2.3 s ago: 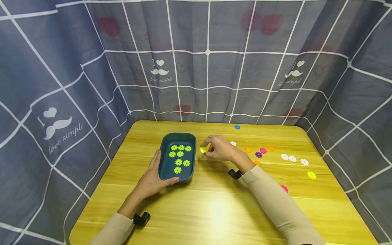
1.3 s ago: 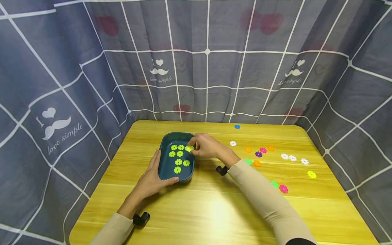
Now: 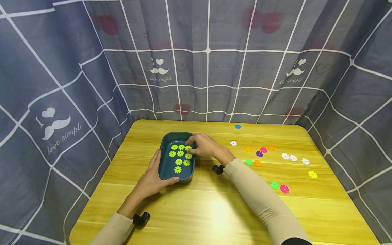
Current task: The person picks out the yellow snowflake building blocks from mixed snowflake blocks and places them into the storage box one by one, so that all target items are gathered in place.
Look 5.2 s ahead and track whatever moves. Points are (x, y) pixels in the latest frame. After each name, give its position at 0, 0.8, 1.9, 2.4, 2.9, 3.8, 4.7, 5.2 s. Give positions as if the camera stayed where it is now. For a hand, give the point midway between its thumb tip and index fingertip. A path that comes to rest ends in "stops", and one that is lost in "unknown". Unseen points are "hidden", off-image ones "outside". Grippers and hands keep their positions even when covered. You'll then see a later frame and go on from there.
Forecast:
right hand: (185, 150) (188, 150) (212, 155) (229, 160) (251, 163) (292, 165) (312, 174) (312, 174)

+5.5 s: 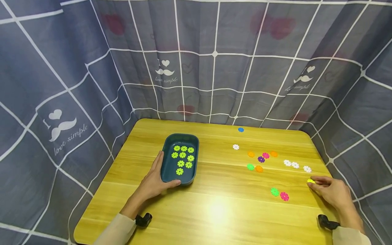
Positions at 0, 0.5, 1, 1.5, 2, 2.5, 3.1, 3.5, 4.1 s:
yellow snowflake block: (311, 181) (310, 181) (307, 181) (299, 176) (287, 171) (270, 167) (257, 165) (248, 162) (228, 162)
right hand: (313, 181) (311, 182) (307, 182) (298, 178) (286, 173) (268, 169) (255, 167) (247, 165) (227, 165)

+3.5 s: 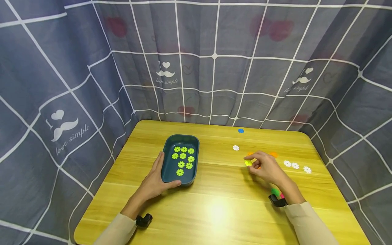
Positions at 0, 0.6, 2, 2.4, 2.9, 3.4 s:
yellow snowflake block: (248, 163) (228, 163) (194, 166) (191, 166) (189, 166) (189, 174)
right hand: (247, 165) (227, 165) (192, 168) (187, 169) stops

